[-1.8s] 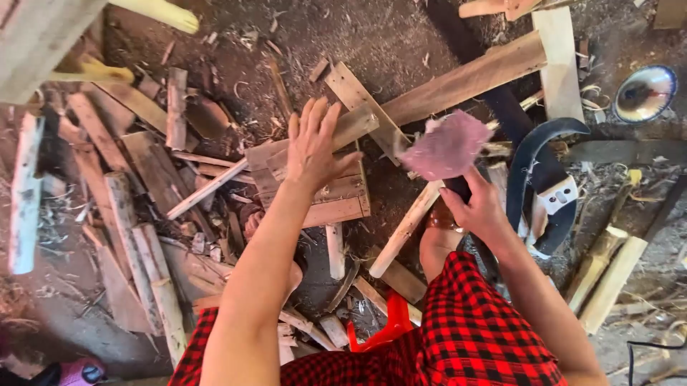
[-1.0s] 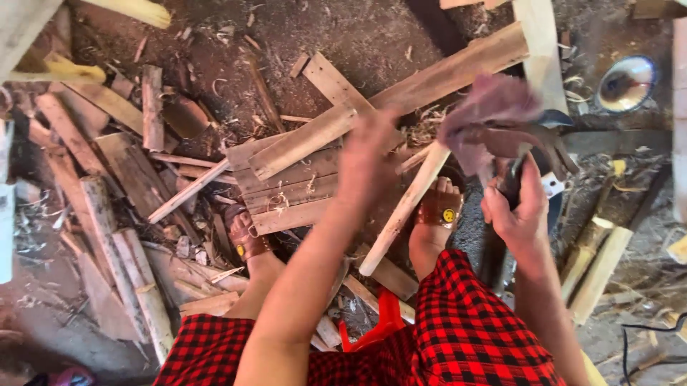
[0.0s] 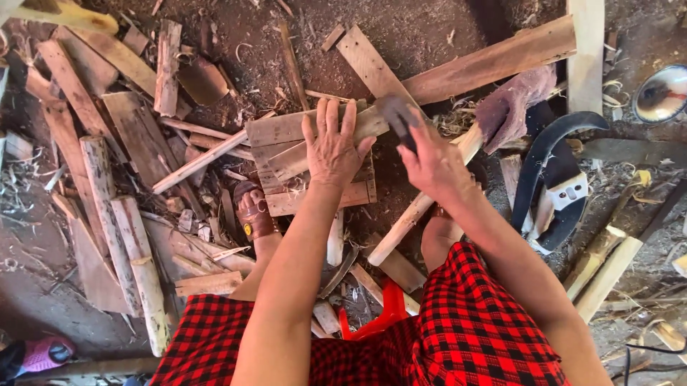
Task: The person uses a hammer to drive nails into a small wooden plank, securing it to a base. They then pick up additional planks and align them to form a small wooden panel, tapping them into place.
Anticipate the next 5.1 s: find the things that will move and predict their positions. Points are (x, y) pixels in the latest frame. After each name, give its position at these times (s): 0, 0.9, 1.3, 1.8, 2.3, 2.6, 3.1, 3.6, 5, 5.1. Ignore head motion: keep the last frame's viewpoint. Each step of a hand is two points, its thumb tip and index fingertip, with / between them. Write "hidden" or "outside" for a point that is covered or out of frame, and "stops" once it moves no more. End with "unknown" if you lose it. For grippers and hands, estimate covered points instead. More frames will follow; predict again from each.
claw hammer with dark handle: (421, 152) (416, 152) (415, 147) (423, 162) (436, 163) (416, 168) (416, 168) (419, 166) (447, 166) (456, 175)
right hand: (398, 147)/(403, 107) (387, 156)/(398, 132) (390, 145)/(398, 119) (394, 161)/(401, 136) (405, 165)/(418, 141) (398, 163)/(401, 129) (397, 159)/(401, 124) (399, 158)/(401, 125) (433, 156)/(437, 121) (429, 166)/(443, 128)

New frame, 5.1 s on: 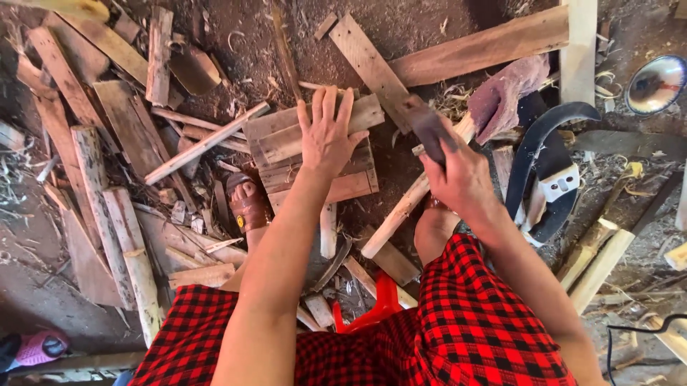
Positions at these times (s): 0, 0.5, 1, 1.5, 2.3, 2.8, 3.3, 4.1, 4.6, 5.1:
claw hammer with dark handle: (448, 163) (477, 178) (474, 184) (467, 183) (433, 180) (430, 175) (432, 184) (439, 184) (435, 191) (434, 184)
short wooden plank: (322, 130) (321, 141) (324, 151) (312, 134) (317, 135) (316, 137) (318, 137) stops
left hand: (367, 133)/(349, 90) (352, 118)/(346, 119) (371, 131)/(355, 123) (351, 117)/(346, 122) (357, 144)/(350, 110) stops
right hand: (421, 154)/(434, 115) (459, 157)/(456, 146) (462, 164)/(453, 149) (447, 163)/(445, 150) (402, 180)/(410, 155) (388, 176)/(379, 148) (383, 184)/(392, 165) (400, 183)/(403, 155) (396, 193)/(400, 163) (397, 181)/(395, 157)

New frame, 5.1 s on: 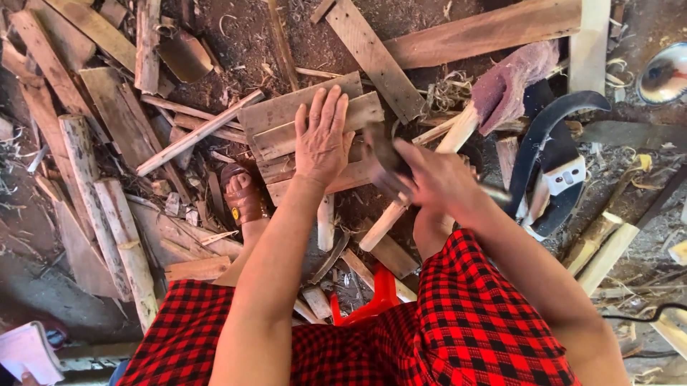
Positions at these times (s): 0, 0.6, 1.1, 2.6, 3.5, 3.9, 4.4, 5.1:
claw hammer with dark handle: (435, 176) (487, 178) (525, 180) (372, 141) (397, 162) (383, 166) (366, 188) (426, 104)
short wooden plank: (319, 127) (323, 132) (384, 149) (310, 147) (310, 142) (308, 146) (308, 150) (311, 140)
left hand: (352, 136)/(345, 97) (357, 139)/(353, 109) (411, 131)/(405, 126) (355, 123)/(316, 87) (360, 130)/(319, 85) (355, 126)/(319, 81) (353, 130)/(321, 86) (349, 126)/(325, 86)
right hand: (397, 173)/(394, 148) (466, 171)/(470, 161) (502, 169)/(508, 154) (343, 136)/(344, 90) (357, 152)/(367, 96) (381, 159)/(361, 161) (354, 185)/(361, 192) (382, 84)/(388, 94)

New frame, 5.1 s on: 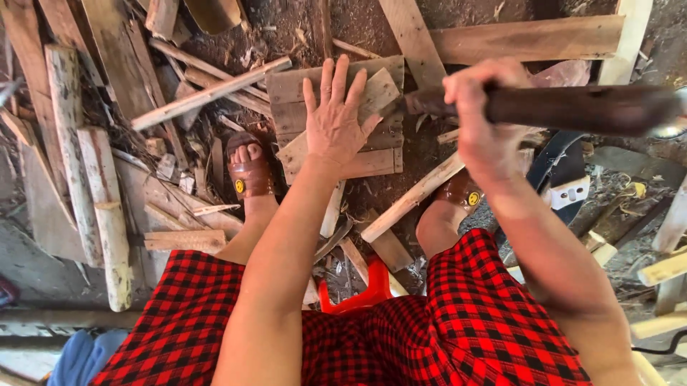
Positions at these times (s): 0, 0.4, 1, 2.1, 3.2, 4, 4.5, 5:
claw hammer with dark handle: (505, 106) (415, 142) (359, 121) (454, 141) (437, 210) (430, 204) (431, 226) (479, 81)
left hand: (379, 114)/(364, 68) (383, 126)/(365, 69) (367, 101)/(365, 70) (381, 122)/(378, 74) (380, 82)/(361, 60) (381, 79)/(361, 61) (384, 81)/(367, 73) (379, 81)/(366, 73)
right hand: (460, 77)/(464, 89) (374, 177)/(375, 149) (334, 119)/(340, 129) (405, 144)/(421, 143) (404, 215)/(417, 224) (390, 202)/(402, 210) (397, 234)/(401, 236) (423, 91)/(447, 90)

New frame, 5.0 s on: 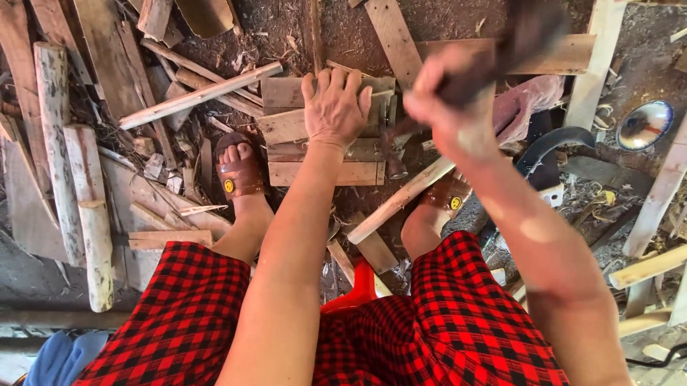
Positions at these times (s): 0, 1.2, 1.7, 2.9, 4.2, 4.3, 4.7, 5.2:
claw hammer with dark handle: (456, 90) (480, 62) (489, 91) (426, 136) (512, 248) (533, 262) (538, 229) (542, 231)
short wooden plank: (324, 119) (327, 121) (327, 121) (325, 121) (325, 105) (328, 116) (339, 116) (339, 116)
left hand: (366, 88)/(354, 79) (367, 96)/(356, 96) (372, 95)/(357, 95) (367, 89)/(354, 94) (363, 64)/(351, 90) (362, 78)/(358, 79) (432, 158)/(450, 149) (448, 132)/(457, 124)
right hand: (405, 98)/(427, 97) outside (497, 70)/(462, 75) (388, 133)/(394, 139) (494, 268)/(518, 274) (525, 282)/(557, 291) (528, 250)/(548, 252) (522, 250)/(545, 255)

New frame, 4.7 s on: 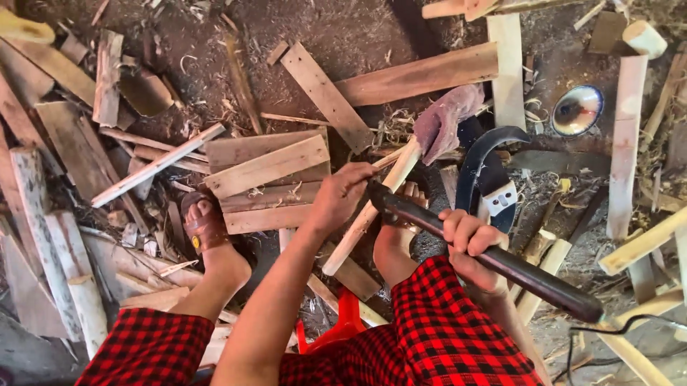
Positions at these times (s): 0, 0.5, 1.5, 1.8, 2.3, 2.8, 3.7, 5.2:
claw hammer with dark handle: (459, 238) (466, 239) (408, 204) (397, 191) (393, 176) (352, 147) (334, 117) (325, 158)
short wooden plank: (267, 166) (267, 166) (265, 166) (264, 163) (278, 185) (282, 191) (280, 191) (272, 199)
left hand: (364, 186)/(377, 174) (367, 160)/(374, 152) (311, 163)/(300, 134) (321, 147)/(304, 129) (314, 186)/(299, 149) (318, 185)/(299, 154) (322, 185)/(303, 153) (320, 183)/(305, 152)
right hand: (451, 261)/(474, 259) (450, 261)/(474, 262) (372, 205)/(395, 206) (368, 187)/(389, 192) (351, 170)/(359, 180) (321, 150)/(332, 162) (316, 92)/(323, 97) (291, 159)/(304, 160)

